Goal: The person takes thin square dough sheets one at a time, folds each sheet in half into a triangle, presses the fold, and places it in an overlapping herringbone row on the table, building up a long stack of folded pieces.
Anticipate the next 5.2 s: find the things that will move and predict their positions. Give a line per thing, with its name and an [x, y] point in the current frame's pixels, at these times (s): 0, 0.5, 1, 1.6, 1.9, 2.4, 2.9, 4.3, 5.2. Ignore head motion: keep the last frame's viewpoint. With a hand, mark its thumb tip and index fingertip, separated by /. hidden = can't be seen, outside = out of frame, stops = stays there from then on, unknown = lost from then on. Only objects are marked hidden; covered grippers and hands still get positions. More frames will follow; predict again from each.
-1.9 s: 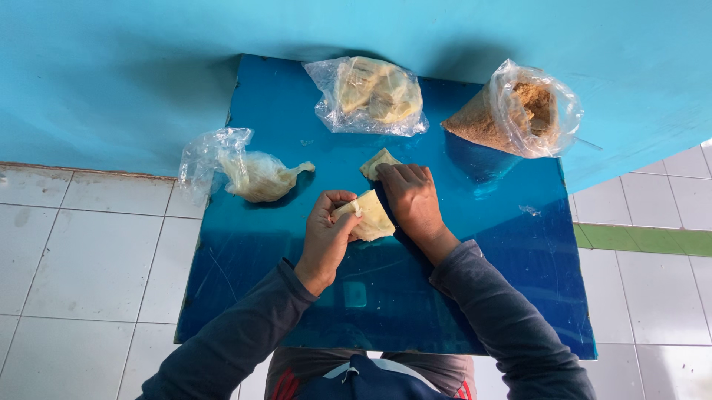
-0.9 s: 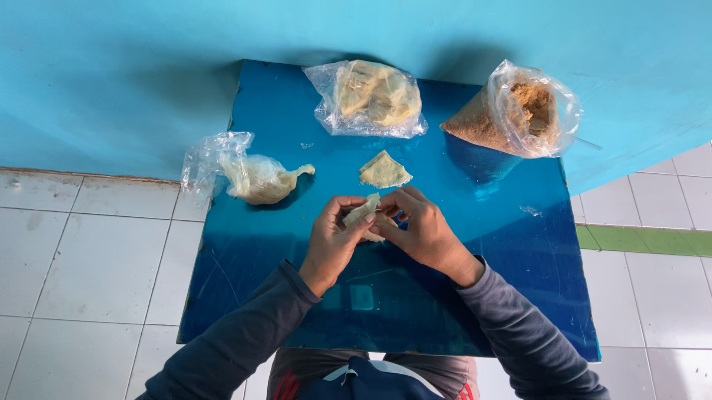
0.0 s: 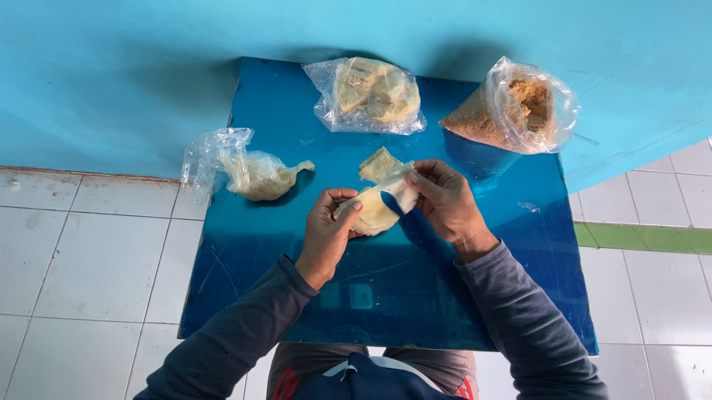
stack of thin pale dough sheets: [372, 212] [364, 212] [367, 214] [367, 214] [371, 211] [365, 208] [364, 211] [340, 188] [374, 202]
thin pale dough sheet: [400, 188] [380, 168] [384, 169] [384, 169] [384, 172] [384, 172] [384, 172] hidden hidden
left hand: [358, 204]/[356, 197] [352, 201]/[351, 196] [355, 203]/[354, 197] [355, 203]/[354, 197] [357, 201]/[358, 194] [362, 212]/[363, 191] [368, 217]/[367, 197] [319, 190]/[317, 175] [363, 203]/[366, 180]
right hand: [412, 172]/[409, 166] [388, 169]/[387, 164] [384, 194]/[380, 179] [383, 197]/[379, 179] [409, 185]/[408, 175] [368, 225]/[373, 199] [370, 223]/[376, 208] [384, 197]/[375, 181] [375, 216]/[379, 191]

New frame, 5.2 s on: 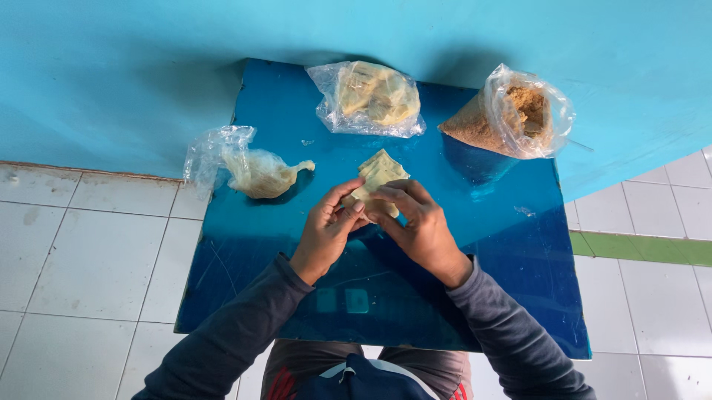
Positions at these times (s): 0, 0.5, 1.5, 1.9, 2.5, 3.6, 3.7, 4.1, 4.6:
stack of thin pale dough sheets: [373, 203] [358, 211] [359, 213] [359, 216] [329, 186] [338, 190] [338, 190] [368, 201] [363, 206]
thin pale dough sheet: hidden hidden [375, 204] [378, 205] [423, 165] [386, 184] [385, 184] [386, 178] hidden
left hand: [361, 205]/[365, 182] [359, 205]/[357, 192] [363, 214]/[358, 193] [360, 211]/[356, 202] [311, 182]/[303, 172] [321, 186]/[316, 177] [322, 184]/[317, 174] [356, 204]/[361, 184] [356, 200]/[353, 190]
right hand: [373, 217]/[377, 192] [373, 209]/[370, 198] [387, 196]/[379, 192] [380, 203]/[380, 198] [425, 158]/[423, 157] [380, 212]/[372, 199] [374, 212]/[372, 200] [371, 222]/[379, 196] [395, 188]/[391, 182]

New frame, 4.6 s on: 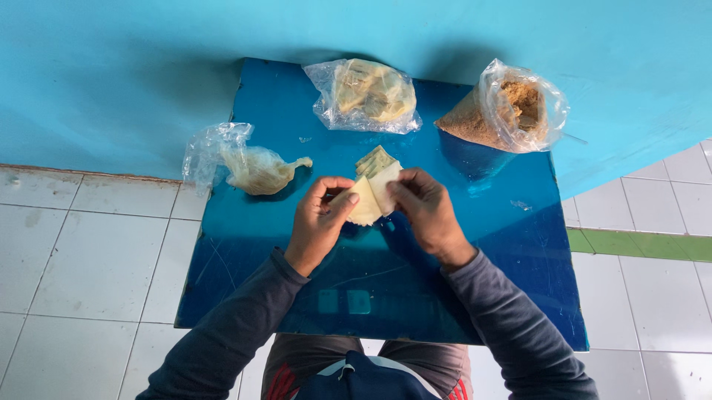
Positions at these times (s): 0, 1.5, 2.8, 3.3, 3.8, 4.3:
stack of thin pale dough sheets: [362, 203] [341, 186] [361, 198] [362, 208] [362, 209] [344, 181]
thin pale dough sheet: hidden hidden hidden [379, 199] [380, 200] [429, 172]
left hand: [355, 197]/[352, 187] [324, 179]/[320, 170] [359, 210]/[360, 181] [357, 210]/[362, 185] [352, 206]/[357, 182] [325, 184]/[325, 162]
right hand: [393, 185]/[389, 179] [385, 216]/[377, 199] [370, 216]/[371, 205] [391, 197]/[385, 196] [394, 200]/[388, 192] [444, 158]/[435, 154]

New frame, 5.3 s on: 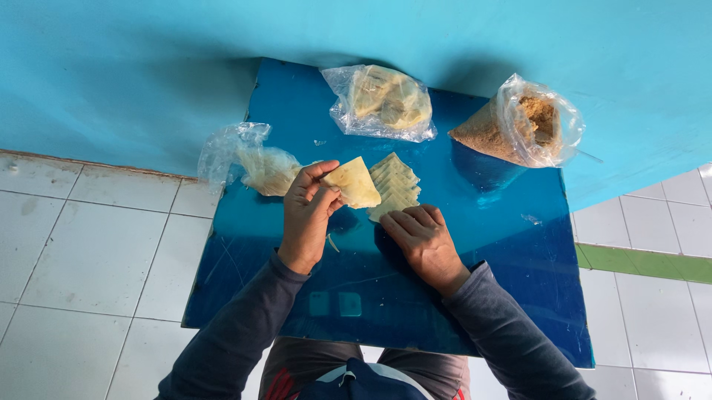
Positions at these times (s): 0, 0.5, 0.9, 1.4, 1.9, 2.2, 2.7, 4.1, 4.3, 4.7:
stack of thin pale dough sheets: [353, 184] [368, 197] [375, 207] [372, 215] [374, 216] [373, 221] [370, 219] [345, 193] [344, 193] [350, 194]
thin pale dough sheet: [394, 201] [408, 198] [408, 198] [408, 198] [408, 198] [408, 198] [408, 198] hidden hidden hidden
left hand: [335, 188]/[335, 165] [356, 199]/[358, 177] [377, 222]/[377, 195] [376, 224]/[376, 198] [384, 229]/[384, 206] [381, 227]/[380, 209] [370, 220]/[367, 201] [330, 191]/[322, 178] [330, 191]/[321, 178] [338, 193]/[329, 180]
right hand: [395, 232]/[384, 215] [412, 210]/[413, 197] [381, 229]/[389, 215] [391, 228]/[388, 220] [387, 230]/[385, 222] [393, 226]/[387, 222] [401, 215]/[392, 208] [404, 211]/[403, 200] [397, 226]/[392, 209] [395, 236]/[387, 217]

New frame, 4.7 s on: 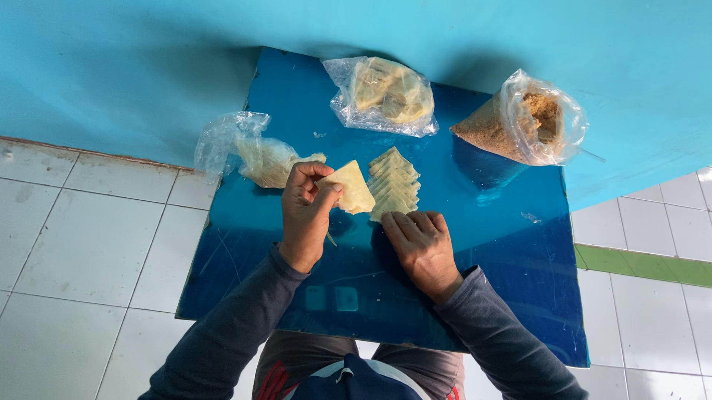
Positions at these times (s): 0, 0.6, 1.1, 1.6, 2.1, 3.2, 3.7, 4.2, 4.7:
stack of thin pale dough sheets: [349, 189] [379, 207] [378, 210] [369, 208] [375, 217] [368, 228] [367, 220] [355, 201] [346, 194]
thin pale dough sheet: [393, 206] [410, 214] [410, 214] [410, 214] hidden hidden hidden hidden hidden
thin pale dough sheet: hidden hidden hidden hidden hidden [390, 220] [398, 220] [416, 204] [383, 213]
left hand: [336, 187]/[328, 173] [375, 213]/[373, 189] [383, 231]/[384, 196] [376, 219]/[374, 194] [386, 234]/[384, 204] [379, 223]/[372, 209] [366, 207]/[363, 198] [346, 187]/[343, 181] [336, 179]/[331, 172]
right hand: [394, 232]/[386, 213] [391, 232]/[404, 206] [393, 224]/[396, 213] [378, 243]/[386, 214] [396, 222]/[390, 216] [403, 213]/[395, 208] [409, 202]/[400, 202] [431, 192]/[424, 193] [391, 219]/[391, 211]

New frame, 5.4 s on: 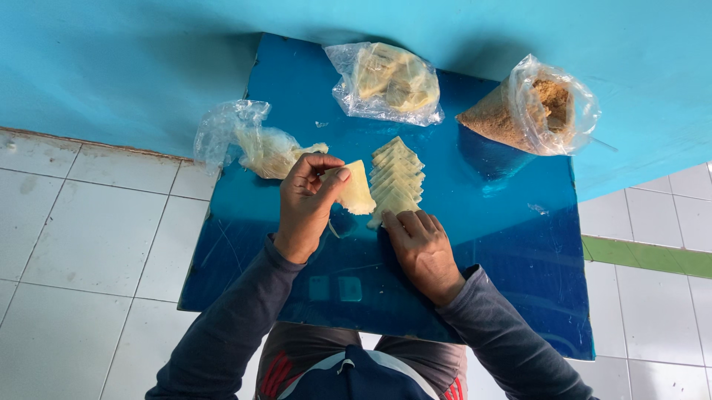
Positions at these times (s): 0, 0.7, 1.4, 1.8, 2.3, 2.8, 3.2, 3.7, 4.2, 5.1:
stack of thin pale dough sheets: [354, 189] [387, 205] [381, 206] [377, 212] [373, 199] [350, 181] [354, 185] [369, 192] [377, 210] [373, 207]
thin pale dough sheet: [393, 208] [409, 218] hidden hidden hidden hidden hidden hidden hidden hidden
thin pale dough sheet: hidden hidden hidden [399, 211] [410, 192] [389, 210] [392, 214] [393, 224] [393, 224] hidden
left hand: [344, 173]/[339, 168] [384, 217]/[389, 190] [388, 226]/[387, 195] [375, 211]/[376, 193] [359, 192]/[358, 178] [337, 175]/[333, 159] [341, 180]/[338, 165] [359, 192]/[359, 171] [380, 220]/[384, 200] [354, 200]/[360, 185]
right hand: [391, 232]/[386, 211] [386, 228]/[400, 202] [395, 219]/[396, 210] [414, 198]/[408, 192] [435, 186]/[429, 181] [410, 203]/[408, 197] [391, 243]/[382, 225] [399, 225]/[399, 212] [377, 231]/[393, 210] [434, 195]/[427, 188]

